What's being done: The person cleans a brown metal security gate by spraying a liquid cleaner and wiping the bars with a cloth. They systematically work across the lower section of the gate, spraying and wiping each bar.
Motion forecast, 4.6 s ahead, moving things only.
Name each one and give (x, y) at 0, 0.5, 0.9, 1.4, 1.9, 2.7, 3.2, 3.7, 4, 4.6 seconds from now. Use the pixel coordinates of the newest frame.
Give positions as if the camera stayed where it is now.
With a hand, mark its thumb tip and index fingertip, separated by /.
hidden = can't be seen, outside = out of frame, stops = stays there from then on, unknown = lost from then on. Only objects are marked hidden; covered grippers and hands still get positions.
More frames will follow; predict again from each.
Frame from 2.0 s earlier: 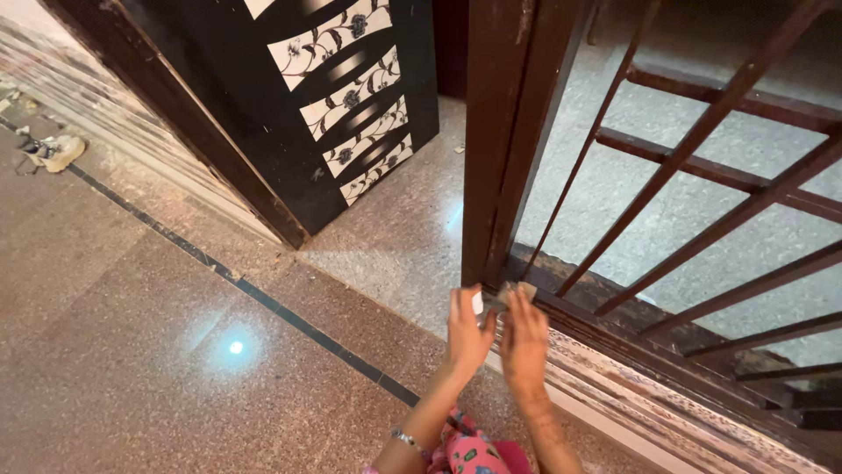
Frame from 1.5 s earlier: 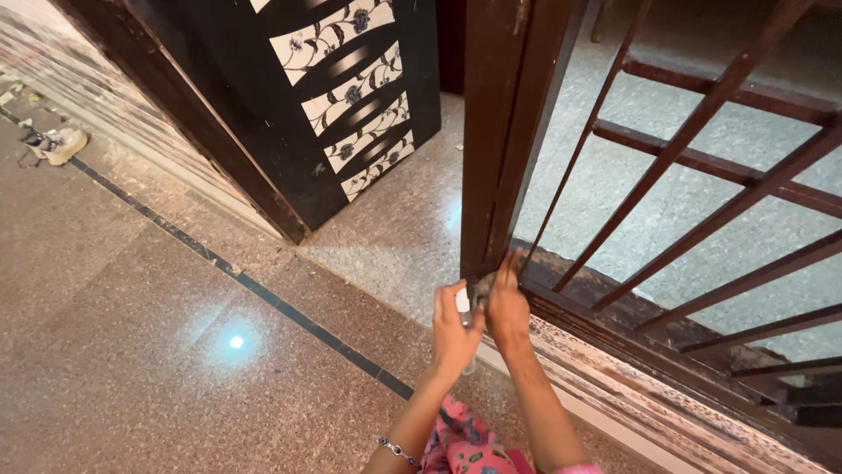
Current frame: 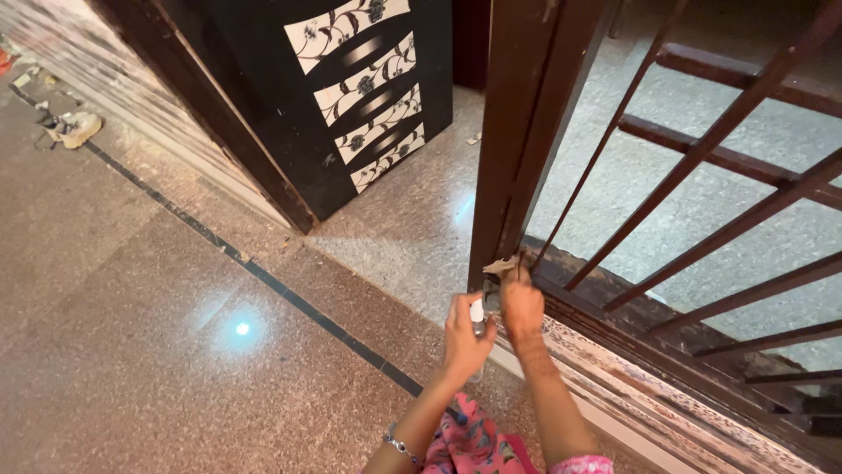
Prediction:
small clear spray bottle with white nozzle: (478, 323) (527, 329) (646, 373) (640, 389) (522, 348) (513, 349) (516, 350) (545, 371) (558, 375) (585, 385)
beige wiping cloth: (503, 267) (544, 364) (652, 410) (722, 413) (638, 358) (533, 291) (523, 286) (594, 315) (619, 323) (652, 347)
left hand: (491, 319)/(478, 297) (540, 330)/(532, 305) (653, 377)/(658, 351) (653, 385)/(650, 362) (535, 341)/(520, 314) (530, 344)/(511, 315) (531, 342)/(509, 311) (563, 348)/(545, 321) (572, 353)/(557, 327) (600, 364)/(589, 338)
right hand: (516, 286)/(512, 273) (547, 366)/(549, 349) (649, 419)/(656, 408) (722, 427)/(741, 416) (557, 306)/(589, 302) (534, 314)/(542, 281) (518, 313)/(538, 277) (591, 342)/(609, 311) (607, 333)/(620, 315) (643, 350)/(653, 323)

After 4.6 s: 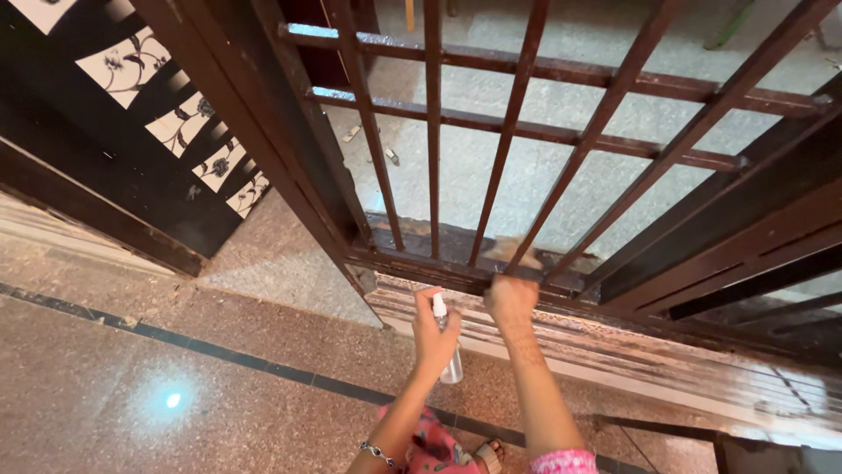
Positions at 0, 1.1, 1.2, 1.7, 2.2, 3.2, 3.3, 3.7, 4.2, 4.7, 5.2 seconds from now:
small clear spray bottle with white nozzle: (445, 332) (497, 326) (490, 326) (424, 310) (385, 312) (468, 317) (476, 320) (478, 330) (446, 319) (382, 293) (404, 275)
beige wiping cloth: (500, 283) (524, 291) (526, 292) hidden hidden (523, 287) (540, 281) (537, 291) (503, 285) (449, 271) hidden
left hand: (454, 310)/(438, 291) (508, 309)/(495, 289) (502, 308)/(490, 287) (433, 293)/(417, 276) (394, 299)/(374, 284) (488, 301)/(477, 275) (493, 307)/(485, 279) (503, 316)/(490, 290) (467, 302)/(454, 277) (400, 274)/(385, 255) (417, 260)/(401, 239)
right hand: (494, 288)/(497, 263) (513, 315)/(540, 278) (513, 331)/(538, 284) (406, 278)/(420, 237) (398, 266)/(399, 255) (530, 312)/(537, 284) (531, 289)/(541, 266) (534, 310)/(543, 288) (495, 313)/(493, 272) (403, 293)/(400, 260) (431, 269)/(433, 253)

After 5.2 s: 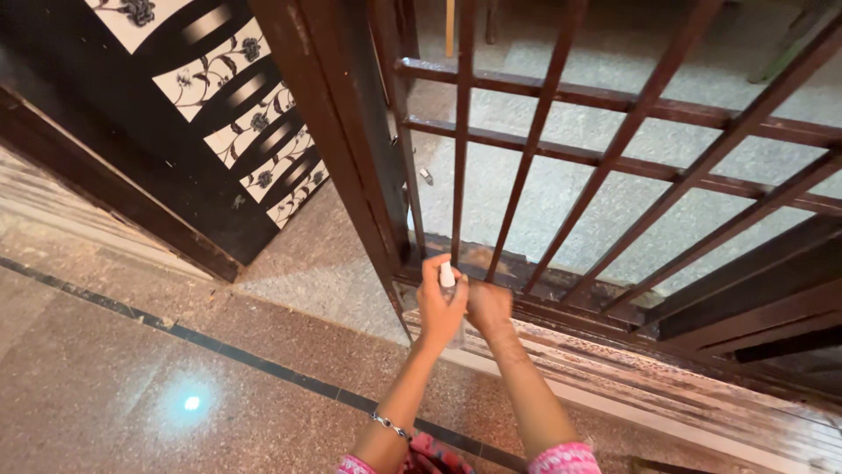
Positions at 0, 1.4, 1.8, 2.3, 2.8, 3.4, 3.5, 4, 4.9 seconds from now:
small clear spray bottle with white nozzle: (450, 295) (468, 306) (473, 302) (488, 304) (538, 310) (641, 307) stops
beige wiping cloth: hidden hidden hidden hidden (583, 307) (660, 302) (653, 304) (647, 299) (646, 304)
left hand: (463, 280)/(448, 259) (485, 295)/(479, 269) (495, 286)/(486, 266) (504, 282)/(489, 259) (551, 287)/(535, 266) (650, 301)/(648, 277) (648, 301)/(649, 277) (641, 304)/(642, 283) (640, 304)/(642, 279)
right hand: (471, 289)/(474, 273) (463, 293)/(471, 277) (523, 310)/(519, 306) (468, 298)/(467, 289) (591, 324)/(591, 303) (659, 306)/(673, 292) (645, 311)/(661, 298) (622, 334)/(645, 298) (626, 329)/(645, 297)

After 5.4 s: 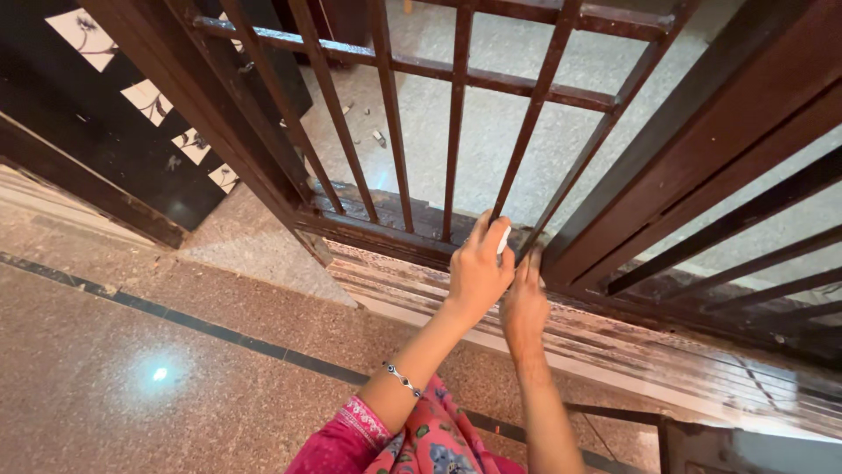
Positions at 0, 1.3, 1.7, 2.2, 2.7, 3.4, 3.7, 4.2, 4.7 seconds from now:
small clear spray bottle with white nozzle: (503, 244) (507, 237) (506, 238) (508, 240) (505, 239) (500, 241) (500, 247) (501, 282) (621, 244)
beige wiping cloth: (534, 249) (520, 272) (519, 273) (521, 275) (524, 267) (518, 273) (635, 246) (654, 221) (658, 247)
left hand: (504, 246)/(504, 220) (501, 243)/(511, 219) (502, 244)/(511, 220) (503, 246)/(513, 222) (501, 244)/(509, 221) (498, 246)/(505, 223) (500, 252)/(505, 225) (526, 281)/(508, 236) (654, 225)/(652, 197)
right hand: (515, 285)/(532, 247) (513, 303)/(534, 258) (517, 297)/(531, 262) (520, 298)/(533, 260) (519, 290)/(533, 254) (516, 296)/(523, 265) (653, 260)/(652, 234) (585, 235)/(642, 211) (594, 261)/(640, 229)

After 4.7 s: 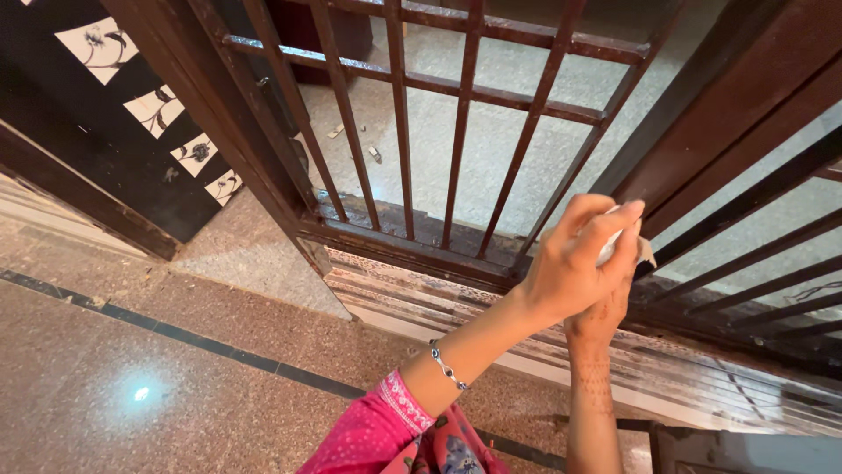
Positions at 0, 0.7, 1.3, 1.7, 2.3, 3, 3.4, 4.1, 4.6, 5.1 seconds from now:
small clear spray bottle with white nozzle: (609, 246) (534, 308) (546, 256) (519, 227) (518, 213) hidden hidden hidden hidden hidden
beige wiping cloth: (643, 252) (565, 295) (689, 233) (662, 173) (637, 203) (644, 202) (659, 210) (651, 205) (607, 245) (604, 245)
left hand: (639, 229)/(636, 202) (546, 303)/(549, 285) (581, 243)/(556, 228) (540, 207)/(523, 191) (535, 216)/(522, 191) (532, 212)/(524, 192) (540, 226)/(531, 207) (531, 219)/(521, 203) stops
right hand: (585, 265)/(626, 235) (549, 317)/(551, 297) (670, 269)/(680, 235) (587, 199)/(650, 165) (553, 225)/(638, 194) (582, 228)/(616, 188) (594, 219)/(642, 186) (564, 209)/(628, 188) (552, 250)/(603, 232) (543, 247)/(588, 228)

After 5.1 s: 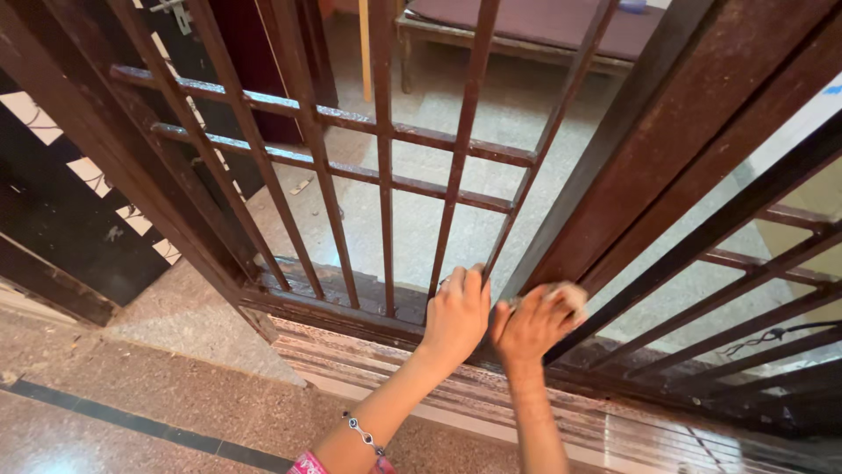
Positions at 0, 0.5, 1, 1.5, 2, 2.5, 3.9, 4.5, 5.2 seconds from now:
beige wiping cloth: (560, 299) (584, 317) (552, 315) (554, 325) (497, 358) (656, 183) (548, 381) (500, 357) (603, 302)
right hand: (504, 302)/(545, 282) (504, 306)/(560, 299) (485, 320)/(522, 302) (508, 334)/(543, 319) (480, 383)/(489, 358) (547, 246)/(620, 181) (506, 355)/(546, 370) (429, 359)/(485, 346) (513, 306)/(573, 286)

